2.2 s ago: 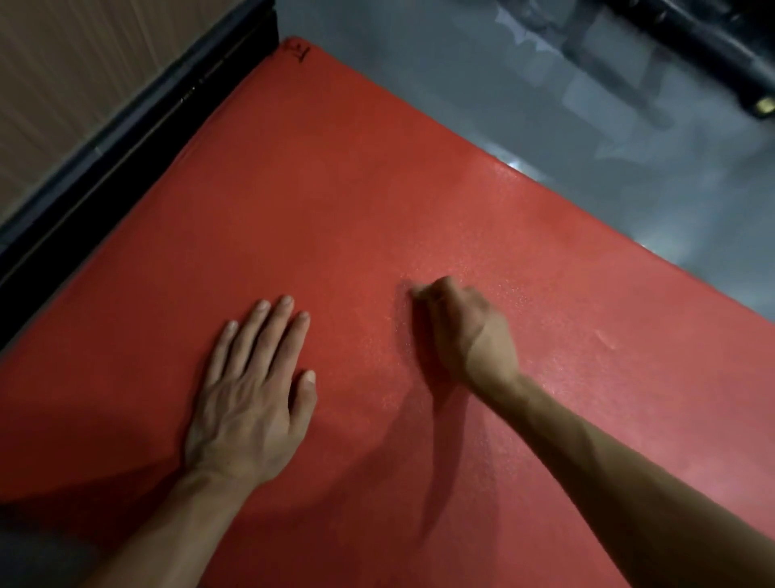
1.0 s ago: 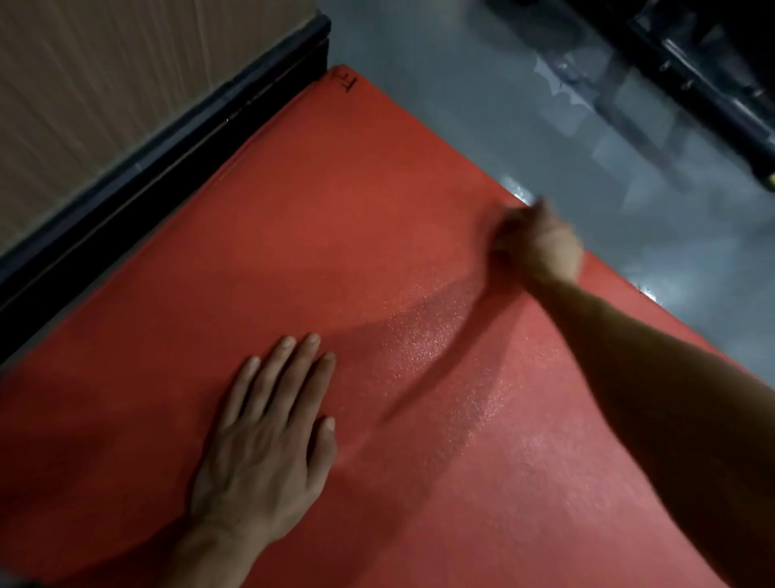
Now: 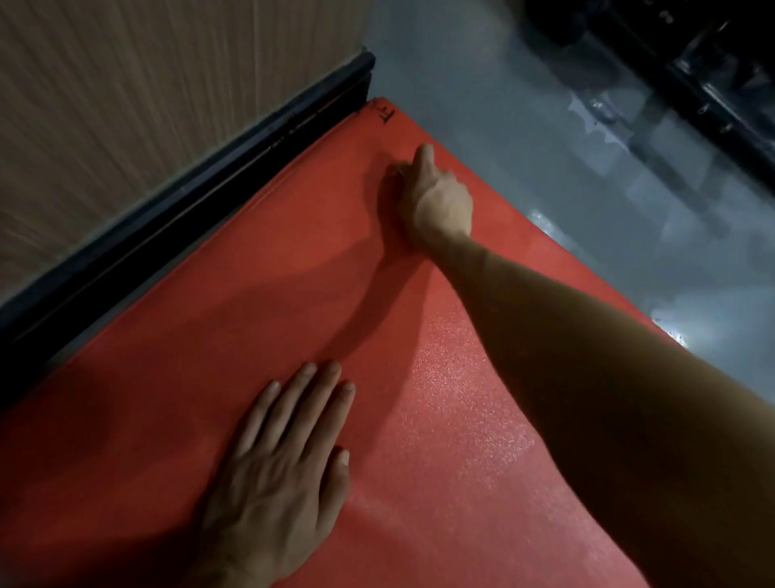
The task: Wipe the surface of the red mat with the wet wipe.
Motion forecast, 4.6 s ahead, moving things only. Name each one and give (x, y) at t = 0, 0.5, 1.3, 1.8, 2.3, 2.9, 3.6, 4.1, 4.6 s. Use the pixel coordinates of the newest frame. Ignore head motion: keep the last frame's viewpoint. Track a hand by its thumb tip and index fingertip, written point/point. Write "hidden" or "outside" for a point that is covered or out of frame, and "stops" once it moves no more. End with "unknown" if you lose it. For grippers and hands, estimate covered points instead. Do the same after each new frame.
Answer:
crumpled soiled wet wipe: (403, 171) (368, 145) (365, 115) (348, 118) (331, 132) (307, 205) (273, 310) (232, 207) (300, 167)
right hand: (407, 173)/(424, 169) (373, 145)/(387, 139) (360, 105)/(373, 118) (350, 108)/(356, 112) (325, 125)/(341, 129) (232, 211)/(236, 190) (282, 313)/(276, 304) (236, 212)/(251, 199) (260, 187)/(271, 161)

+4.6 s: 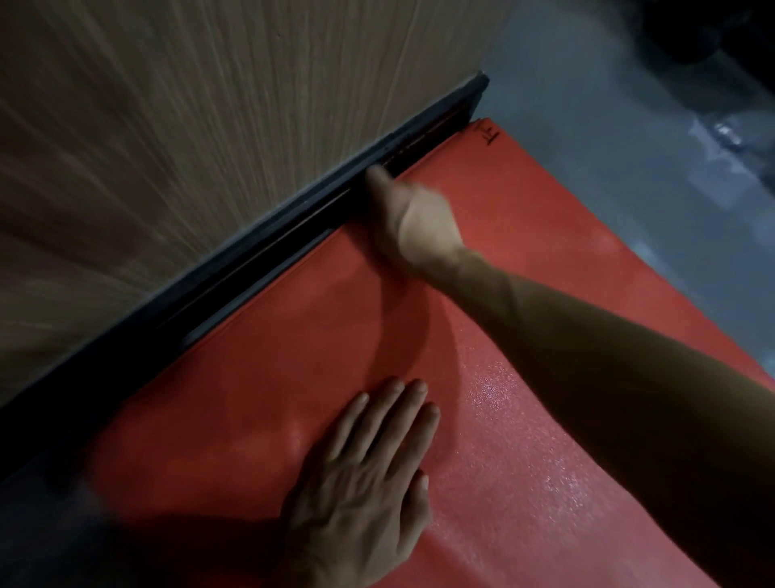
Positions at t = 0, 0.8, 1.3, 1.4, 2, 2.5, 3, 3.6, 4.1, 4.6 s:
crumpled soiled wet wipe: (406, 186) (493, 138) (503, 236) (515, 230) outside outside hidden hidden hidden hidden
left hand: (421, 481)/(423, 403) (417, 480)/(422, 405) (418, 473)/(423, 403) (419, 474)/(424, 404) (429, 484)/(432, 405) outside unknown
right hand: (367, 202)/(378, 178) (482, 139)/(499, 141) (506, 233)/(514, 233) (521, 222)/(534, 226) outside outside unknown

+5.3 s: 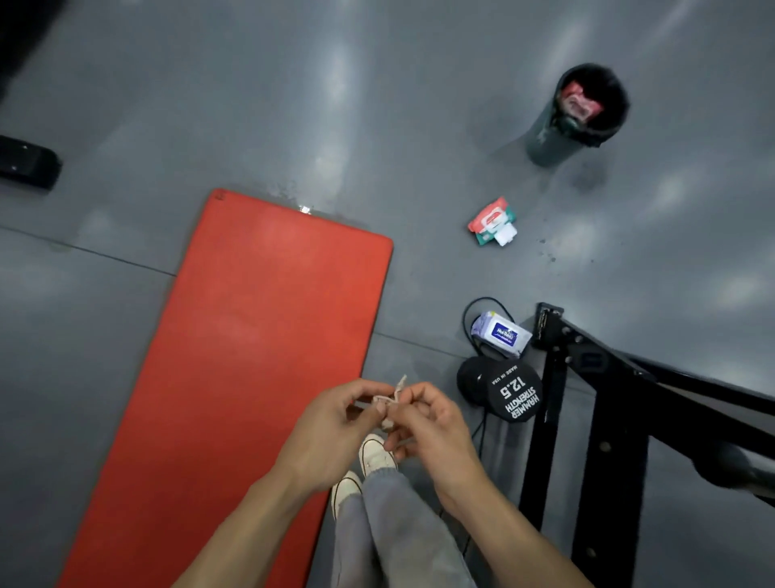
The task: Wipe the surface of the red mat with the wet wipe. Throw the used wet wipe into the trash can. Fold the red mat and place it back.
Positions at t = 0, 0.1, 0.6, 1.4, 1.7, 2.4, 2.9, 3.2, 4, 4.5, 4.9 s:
red exercise mat: (218, 443) (218, 443) (218, 443) (218, 443) (218, 443) (218, 443) (218, 443) (218, 443) (269, 299) (174, 375) (14, 263)
crumpled soiled wet wipe: (390, 402) (409, 391) (511, 230) (600, 28) (638, 13) hidden hidden hidden hidden hidden hidden
left hand: (386, 402)/(398, 394) (408, 391)/(418, 383) (509, 231)/(517, 223) (510, 37)/(524, 30) (475, 28)/(485, 23) (319, 85)/(324, 72) (226, 169)/(219, 158) (229, 170)/(226, 163) (278, 199)/(274, 195) (222, 176)/(212, 178) outside/(131, 156)
right hand: (387, 408)/(396, 405) (412, 397)/(421, 390) (511, 231)/(503, 229) (596, 28)/(598, 31) (654, 6)/(649, 12) (317, 13)/(325, 51) (196, 104)/(219, 123) (189, 132)/(206, 137) (218, 204)/(211, 201) (193, 177)/(188, 181) outside/(90, 64)

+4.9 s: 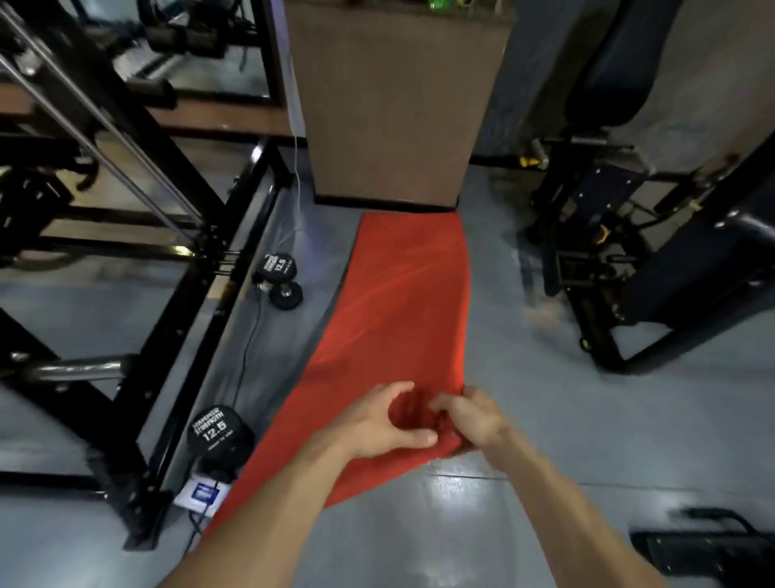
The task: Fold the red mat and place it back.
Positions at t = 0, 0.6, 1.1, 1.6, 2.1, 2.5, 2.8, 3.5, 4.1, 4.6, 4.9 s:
red exercise mat: (394, 327) (395, 296) (454, 337) (656, 178) (473, 260) (474, 336) (471, 360) (523, 214) (449, 264) (462, 239) (463, 280)
left hand: (437, 442)/(414, 386) (420, 350)/(404, 342) (499, 295)/(484, 297) outside (338, 434)/(328, 425) (404, 440)/(389, 423) (427, 462)/(415, 448) (399, 314)/(390, 295) (385, 305)/(375, 305) (392, 300)/(385, 287) (409, 356)/(406, 353)
right hand: (427, 406)/(432, 407) (476, 381)/(402, 421) (499, 479)/(402, 502) outside (499, 454)/(493, 433) (545, 439)/(540, 435) (604, 487)/(568, 488) (612, 332)/(610, 332) (537, 317)/(539, 319) (561, 279)/(561, 281) (552, 350)/(548, 350)

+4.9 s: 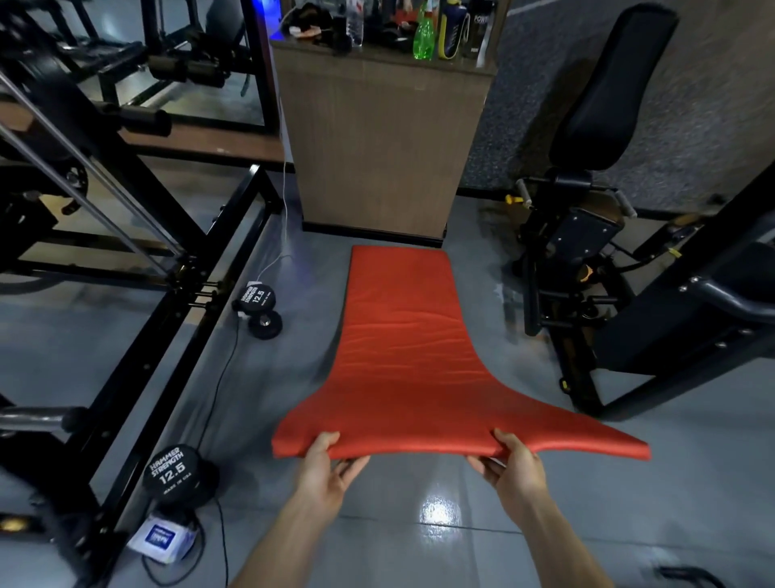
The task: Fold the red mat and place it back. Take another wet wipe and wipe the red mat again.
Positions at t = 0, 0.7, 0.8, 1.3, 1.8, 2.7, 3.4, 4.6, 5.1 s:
red exercise mat: (406, 358) (406, 409) (406, 413) (423, 463) stops
left hand: (346, 436)/(343, 433) (347, 553)/(339, 552) (341, 560)/(333, 556) outside outside outside outside outside outside
right hand: (489, 435)/(487, 434) (485, 577)/(474, 570) outside/(469, 581) outside outside outside outside outside outside

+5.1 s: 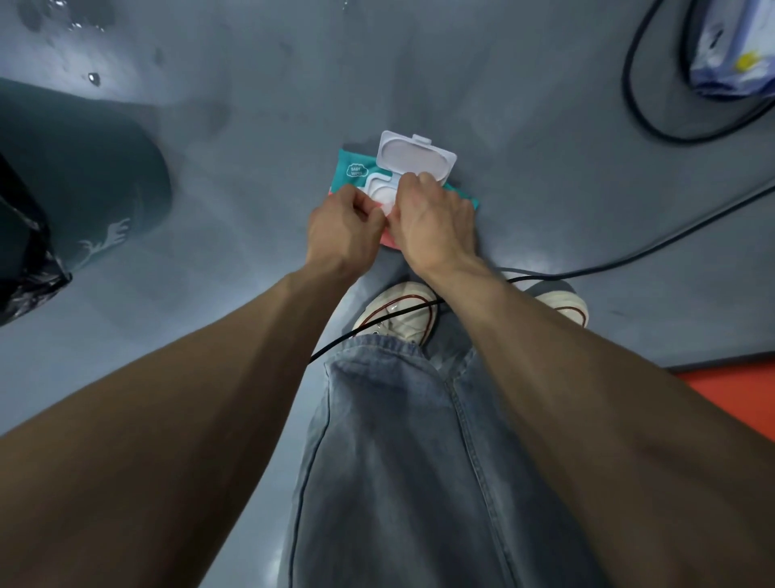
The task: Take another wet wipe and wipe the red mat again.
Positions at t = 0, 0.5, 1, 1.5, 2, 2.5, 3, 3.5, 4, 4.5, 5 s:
clean white wet wipe: hidden (397, 219) (445, 232) outside hidden hidden hidden hidden hidden hidden hidden
red and teal wet wipe pack: (387, 199) (391, 205) (401, 213) (503, 237) stops
left hand: (373, 208)/(372, 212) (371, 207)/(369, 217) (394, 235)/(398, 219) outside unknown
right hand: (401, 191)/(410, 186) (403, 209)/(414, 218) (478, 245)/(460, 240) outside unknown

